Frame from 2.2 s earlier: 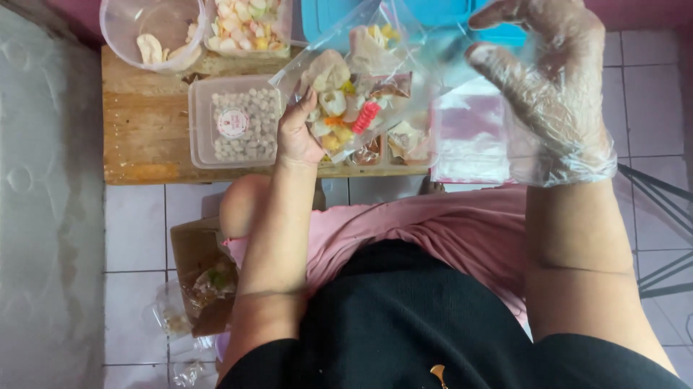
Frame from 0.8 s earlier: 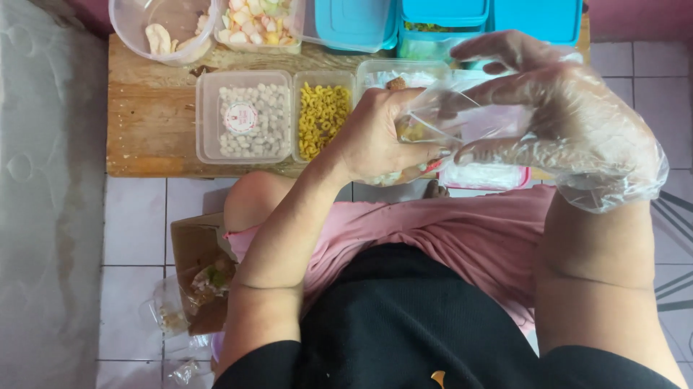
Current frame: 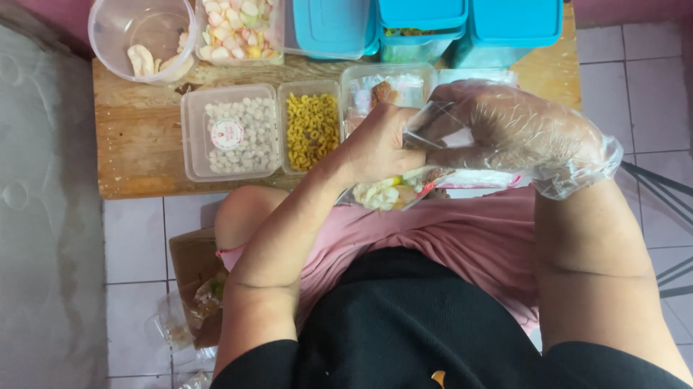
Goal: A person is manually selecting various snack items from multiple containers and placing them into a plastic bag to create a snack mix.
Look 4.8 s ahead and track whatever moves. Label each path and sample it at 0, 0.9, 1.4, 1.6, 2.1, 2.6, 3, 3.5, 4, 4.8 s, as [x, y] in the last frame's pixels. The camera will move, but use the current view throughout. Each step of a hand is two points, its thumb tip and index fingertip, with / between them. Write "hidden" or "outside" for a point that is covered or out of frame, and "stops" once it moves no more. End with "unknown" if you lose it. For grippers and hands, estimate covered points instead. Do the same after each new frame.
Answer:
clear zip bag of mixed snacks: [392, 178] [399, 180] [400, 176] [397, 173] [396, 160] [394, 147] [387, 134] [394, 162] [392, 168] [386, 159]
left hand: [437, 159]/[425, 149] [440, 164]/[438, 150] [427, 155]/[437, 133] [424, 154]/[437, 127] [406, 131]/[413, 123] [389, 113]/[393, 103] [380, 105]/[386, 98] [404, 133]/[410, 124] [406, 134]/[405, 129] [393, 125]/[391, 125]
right hand: [438, 163]/[421, 149] [428, 161]/[408, 141] [452, 157]/[428, 139] [447, 165]/[427, 150] [461, 132]/[462, 118] [451, 117]/[453, 107] [434, 107]/[437, 103] [438, 142]/[438, 131] [429, 145]/[425, 123] [437, 127]/[432, 122]

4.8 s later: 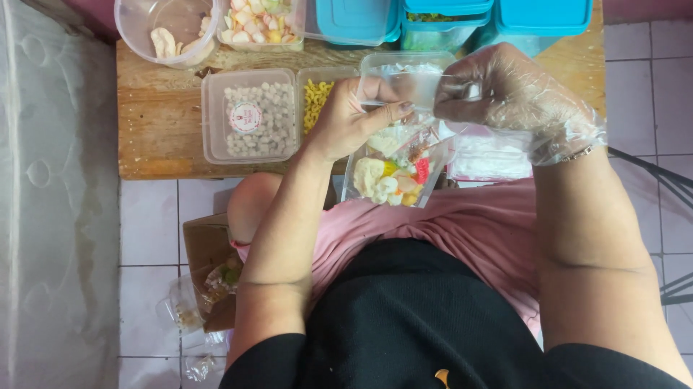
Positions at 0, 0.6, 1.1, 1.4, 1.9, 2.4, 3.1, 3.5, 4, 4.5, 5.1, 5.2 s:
clear zip bag of mixed snacks: [396, 149] [393, 128] [393, 108] [404, 130] [402, 125] [402, 131] [388, 116] [380, 103] [390, 61] [369, 46] [412, 50] [393, 63]
left hand: [404, 115]/[403, 114] [370, 78]/[372, 69] [371, 76]/[378, 71] [393, 108]/[405, 91] [390, 110]/[386, 109] [390, 104]/[387, 106] [370, 79]/[366, 85] [331, 51]/[345, 64] [377, 82]/[390, 69] [362, 63]/[389, 52] [389, 77]/[357, 24] [387, 87]/[385, 31]
right hand: [450, 117]/[445, 112] [450, 82]/[447, 69] [442, 72]/[439, 52] [423, 112]/[417, 87] [428, 114]/[424, 100] [420, 112]/[415, 98] [449, 99]/[442, 90] [435, 110]/[418, 80] [437, 35]/outside [378, 76]/[401, 0] [427, 34]/[415, 28] [388, 74]/[391, 40]

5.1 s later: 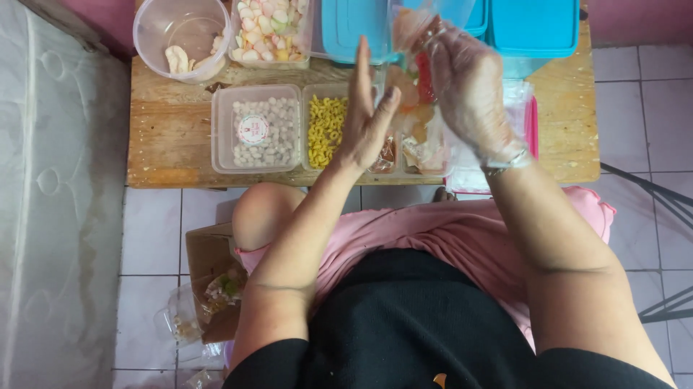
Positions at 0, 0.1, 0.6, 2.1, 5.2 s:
clear zip bag of mixed snacks: [412, 65] [394, 76] [379, 95] [425, 122] [242, 286]
left hand: [390, 89]/[360, 41] [388, 98]/[386, 48] [367, 111]/[386, 96] [389, 138]/[418, 94] [228, 301]/[224, 292]
right hand: [426, 50]/[414, 45] [389, 86]/[392, 55] [371, 94]/[387, 28] [519, 21]/[498, 62] [447, 103]/[437, 107]

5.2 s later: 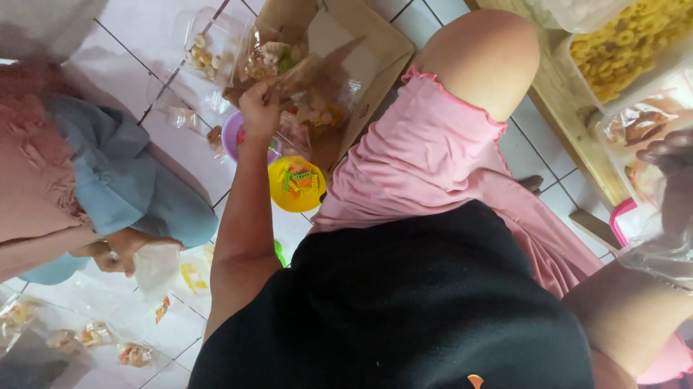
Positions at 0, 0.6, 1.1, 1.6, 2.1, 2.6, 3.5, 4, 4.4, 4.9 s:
clear zip bag of mixed snacks: [312, 103] [284, 75] [394, 117] stops
left hand: [274, 94]/[277, 80] [239, 68]/[205, 69] outside unknown
right hand: outside/[676, 138] outside outside outside outside outside outside outside outside outside

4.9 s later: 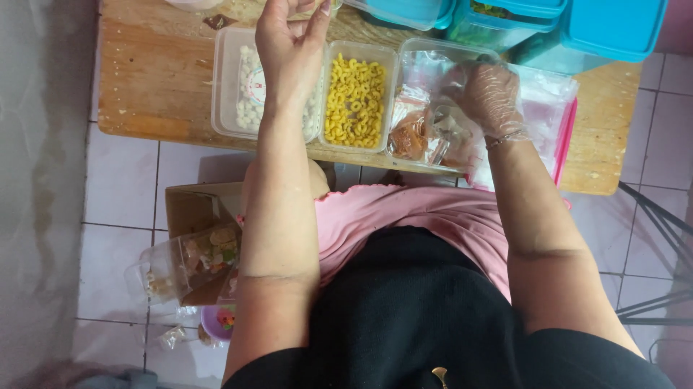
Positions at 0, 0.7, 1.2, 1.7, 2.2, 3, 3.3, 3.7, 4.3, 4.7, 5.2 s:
small empty clear zip bag: hidden [446, 75] [457, 58] [436, 81] [458, 74] [440, 79] [409, 58] [364, 38] [330, 38] [312, 36] [334, 45]
left hand: [326, 8]/outside [337, 16]/outside [385, 37]/[374, 23] [424, 89]/[425, 56] [408, 71]/[408, 50] [432, 83]/[432, 80] [399, 75]/[407, 59] [362, 59]/[361, 44] [330, 46]/[331, 20] [314, 36]/[308, 34] [333, 49]/[325, 39]
right hand: [449, 92]/[456, 81] [459, 71]/[457, 77] [460, 62]/[457, 70] [469, 57]/[438, 51] [464, 81]/[471, 80] [457, 84]/[469, 83] [489, 70]/[493, 66] [433, 48]/[435, 45] [340, 30]/[332, 27] [318, 45]/[313, 42] [335, 54]/[334, 53]

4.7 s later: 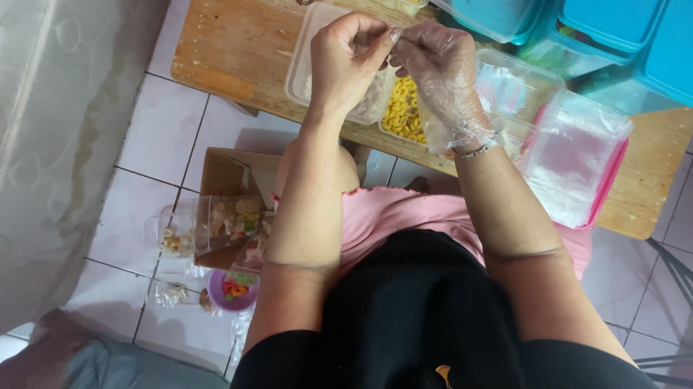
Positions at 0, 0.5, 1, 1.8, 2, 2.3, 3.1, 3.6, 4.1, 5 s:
small empty clear zip bag: [392, 39] [410, 50] [416, 61] [419, 65] [423, 67] [422, 68] [426, 78] [419, 88] [420, 92] [425, 87]
left hand: [394, 39]/[388, 36] [408, 55]/[403, 44] [413, 63]/[416, 56] [418, 69]/[425, 60] [421, 69]/[427, 59] [420, 69]/[427, 62] [412, 78]/[415, 60] [413, 79]/[414, 72] [418, 109]/[426, 64] [419, 105]/[413, 94]
right hand: [396, 48]/[391, 44] [408, 59]/[407, 59] [415, 69]/[418, 67] [418, 78]/[422, 71] [426, 76]/[424, 69] [422, 77]/[425, 74] [438, 81]/[447, 74] [419, 105]/[417, 84] [427, 99]/[431, 90] [436, 99]/[437, 90]

